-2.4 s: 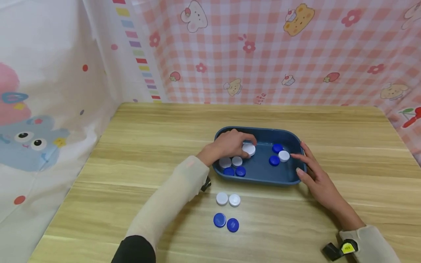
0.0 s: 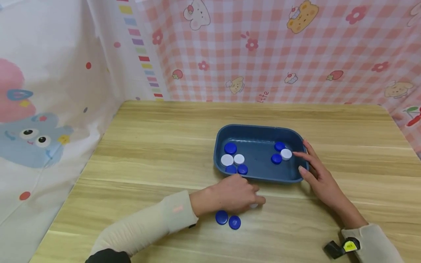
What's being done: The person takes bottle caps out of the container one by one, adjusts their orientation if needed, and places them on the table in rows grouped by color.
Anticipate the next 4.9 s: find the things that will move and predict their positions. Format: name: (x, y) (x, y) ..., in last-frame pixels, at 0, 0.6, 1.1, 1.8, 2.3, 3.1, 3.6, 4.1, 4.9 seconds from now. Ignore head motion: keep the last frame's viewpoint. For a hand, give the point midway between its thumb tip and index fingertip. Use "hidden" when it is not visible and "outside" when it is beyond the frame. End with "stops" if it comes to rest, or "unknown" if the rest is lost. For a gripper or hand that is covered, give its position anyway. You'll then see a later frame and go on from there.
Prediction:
blue bottle cap: (280, 146) (280, 146) (280, 146) (280, 146) (280, 146) (280, 146) (280, 146) (280, 146) (267, 148)
left hand: (252, 201) (252, 200) (253, 199) (248, 181) (213, 145) (219, 153) stops
right hand: (292, 159) (292, 160) (292, 160) (292, 160) (293, 160) (293, 161) (294, 158) (277, 149) (261, 150)

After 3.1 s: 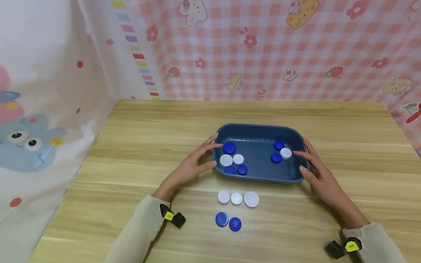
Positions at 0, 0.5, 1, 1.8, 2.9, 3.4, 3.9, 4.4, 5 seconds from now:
blue bottle cap: (279, 145) (279, 145) (279, 145) (266, 147) (258, 149) (257, 149) (257, 148) (265, 153) (264, 197)
right hand: (293, 160) (294, 158) (276, 148) (260, 149) (249, 149) (249, 150) (250, 147) (255, 155) (254, 197)

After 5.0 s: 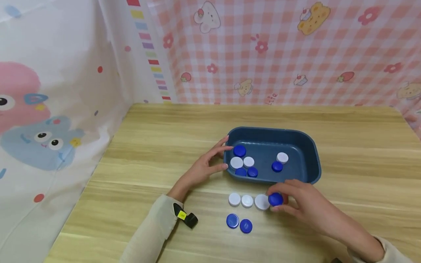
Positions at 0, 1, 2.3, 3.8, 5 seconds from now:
blue bottle cap: (276, 199) (260, 226) stops
right hand: (266, 199) (252, 225) (269, 181) (266, 165) (266, 165)

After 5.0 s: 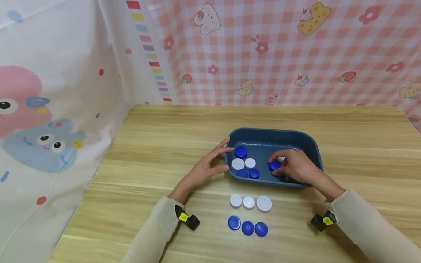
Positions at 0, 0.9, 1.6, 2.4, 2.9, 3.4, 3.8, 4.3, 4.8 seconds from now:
blue bottle cap: (274, 166) (286, 178) (282, 223) (277, 230) stops
right hand: (267, 166) (277, 179) (273, 222) (268, 229) (266, 228) (265, 228) (271, 221) (287, 176) (283, 157)

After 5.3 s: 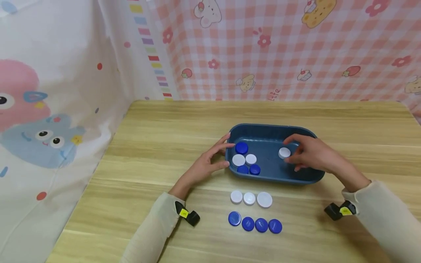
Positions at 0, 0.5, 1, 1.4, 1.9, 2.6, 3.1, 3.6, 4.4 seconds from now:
white bottle cap: (284, 153) (284, 152) (283, 151) (281, 152) (279, 153) (282, 153) (293, 166) (290, 196) (281, 201)
right hand: (280, 152) (276, 154) (275, 153) (273, 153) (272, 153) (275, 154) (284, 167) (281, 196) (272, 200)

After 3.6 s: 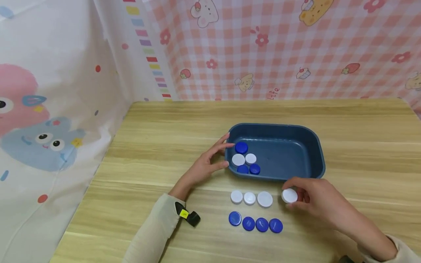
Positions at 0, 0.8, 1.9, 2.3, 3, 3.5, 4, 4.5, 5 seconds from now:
white bottle cap: (289, 196) (281, 200) stops
right hand: (281, 195) (272, 200) (271, 199) (271, 199) (274, 194) (265, 171) (254, 157) (247, 157) (244, 157)

